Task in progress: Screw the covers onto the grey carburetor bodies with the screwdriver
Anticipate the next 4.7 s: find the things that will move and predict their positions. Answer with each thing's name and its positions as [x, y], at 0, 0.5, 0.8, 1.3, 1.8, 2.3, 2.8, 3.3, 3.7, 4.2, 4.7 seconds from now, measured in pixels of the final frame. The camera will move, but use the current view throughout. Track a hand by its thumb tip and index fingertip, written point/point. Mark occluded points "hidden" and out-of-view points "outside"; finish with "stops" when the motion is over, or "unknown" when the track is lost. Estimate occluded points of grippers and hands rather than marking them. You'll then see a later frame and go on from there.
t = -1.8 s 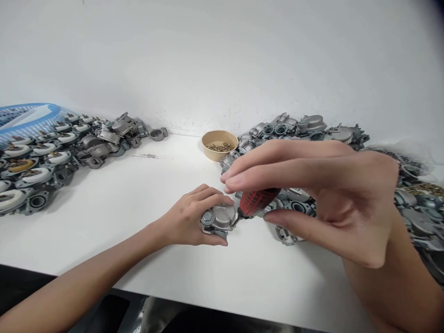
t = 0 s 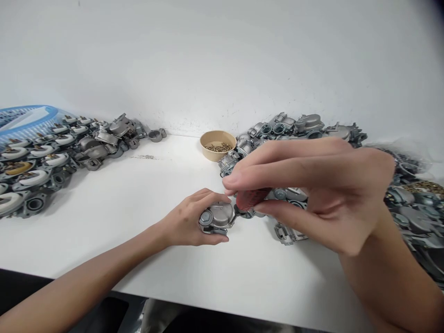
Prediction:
red and black screwdriver: [250, 199] [251, 200] [248, 200] [248, 196] [250, 205] [245, 207] [255, 199] [250, 195] [249, 194] [245, 194] [243, 192]
right hand: [250, 198]/[232, 192] [250, 213]/[230, 195] [252, 208]/[233, 195] [250, 199]/[228, 184] [250, 219]/[230, 202] [248, 205]/[226, 204] [252, 218]/[229, 201] [251, 200]/[224, 181] [254, 198]/[224, 175] [246, 198]/[221, 179] [243, 196]/[221, 176]

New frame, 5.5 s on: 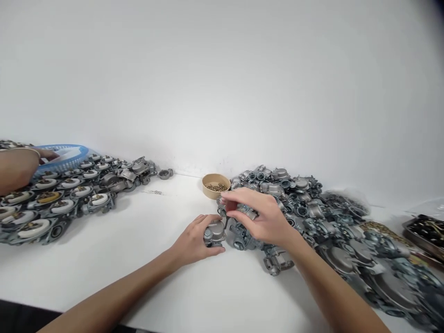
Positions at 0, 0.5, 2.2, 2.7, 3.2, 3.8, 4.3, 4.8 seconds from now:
red and black screwdriver: [230, 207] [211, 282] hidden hidden hidden [202, 288] stops
grey carburetor with cover: [214, 233] [214, 235] [308, 214] [315, 213] [311, 213] hidden hidden hidden
left hand: [223, 249]/[221, 221] [218, 252]/[222, 222] [317, 234]/[314, 211] [320, 237]/[312, 211] [322, 230]/[314, 212] [176, 178]/[178, 176] [128, 193]/[109, 188] [119, 200]/[112, 192]
right hand: [234, 211]/[223, 194] [194, 332]/[201, 324] unknown

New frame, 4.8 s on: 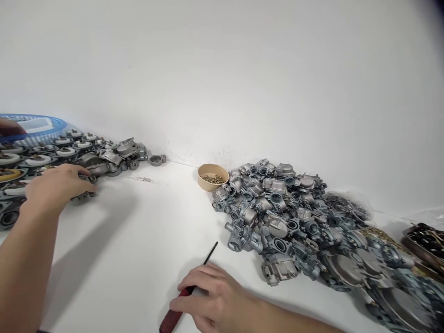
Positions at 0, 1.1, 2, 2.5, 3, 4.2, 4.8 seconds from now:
grey carburetor body with white float: [83, 188] [201, 223] [200, 223] [204, 225] stops
grey metal carburetor cover: hidden hidden hidden hidden hidden [96, 168] [160, 168]
left hand: [98, 185]/[90, 175] [208, 230]/[216, 203] [199, 237]/[207, 215] [203, 236]/[208, 214] [199, 224]/[199, 216] [106, 168]/[96, 167] [158, 168]/[153, 169]
right hand: [195, 304]/[173, 310] [197, 306]/[173, 310] [196, 305]/[173, 307] [195, 305]/[173, 309] [195, 306]/[175, 308] [195, 306]/[172, 311] [194, 294]/[179, 284]

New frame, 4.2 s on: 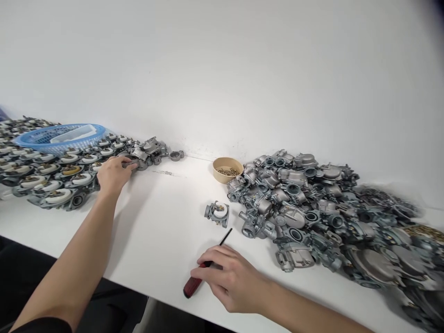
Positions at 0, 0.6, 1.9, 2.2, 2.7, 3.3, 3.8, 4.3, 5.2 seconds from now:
grey metal carburetor cover: [129, 164] [178, 161] [220, 206] [219, 208] stops
left hand: [136, 163]/[129, 163] [176, 161]/[172, 162] [221, 230]/[223, 192] [220, 228]/[221, 194] [216, 228]/[223, 193] [212, 217]/[225, 190] [212, 196]/[220, 191] [207, 193]/[212, 200] [215, 201]/[217, 201]
right hand: [212, 278]/[192, 277] [210, 266]/[197, 255] [221, 219]/[214, 203] [220, 196]/[218, 182] [221, 173]/[224, 170] [222, 172]/[225, 169] [225, 175]/[228, 171] [223, 173]/[226, 168] [216, 199]/[214, 201]

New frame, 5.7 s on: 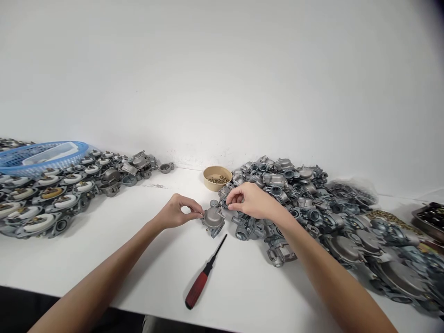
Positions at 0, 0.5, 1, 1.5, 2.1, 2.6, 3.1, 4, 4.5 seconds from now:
red and black screwdriver: [206, 271] [206, 271] [206, 271] [204, 276] [209, 250] [257, 186] [242, 196] [238, 196] [233, 201]
grey carburetor body with white float: [213, 221] [213, 221] [213, 221] [213, 221] [211, 218] [215, 223] [217, 229] stops
grey metal carburetor cover: [214, 216] [214, 216] [214, 216] [214, 216] [213, 214] [214, 220] [216, 226] stops
small brass screw: [227, 206] [223, 214] [223, 214] [223, 216] hidden hidden hidden hidden hidden
left hand: [204, 214]/[204, 215] [204, 217]/[204, 218] [205, 218]/[204, 218] [204, 218]/[203, 218] [207, 225]/[210, 212] [222, 234]/[224, 208] [223, 242]/[225, 216] stops
right hand: [230, 207]/[228, 208] [228, 215]/[224, 216] [227, 215]/[224, 214] [212, 292]/[193, 298] [218, 255]/[195, 245] [258, 195]/[255, 168] [244, 203]/[239, 183] [240, 203]/[233, 184] [238, 205]/[228, 189]

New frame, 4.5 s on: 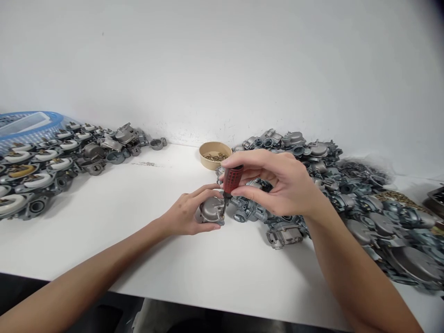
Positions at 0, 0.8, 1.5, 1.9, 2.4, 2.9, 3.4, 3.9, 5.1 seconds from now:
left hand: [220, 227]/[222, 197] [217, 223]/[224, 200] [220, 222]/[221, 206] stops

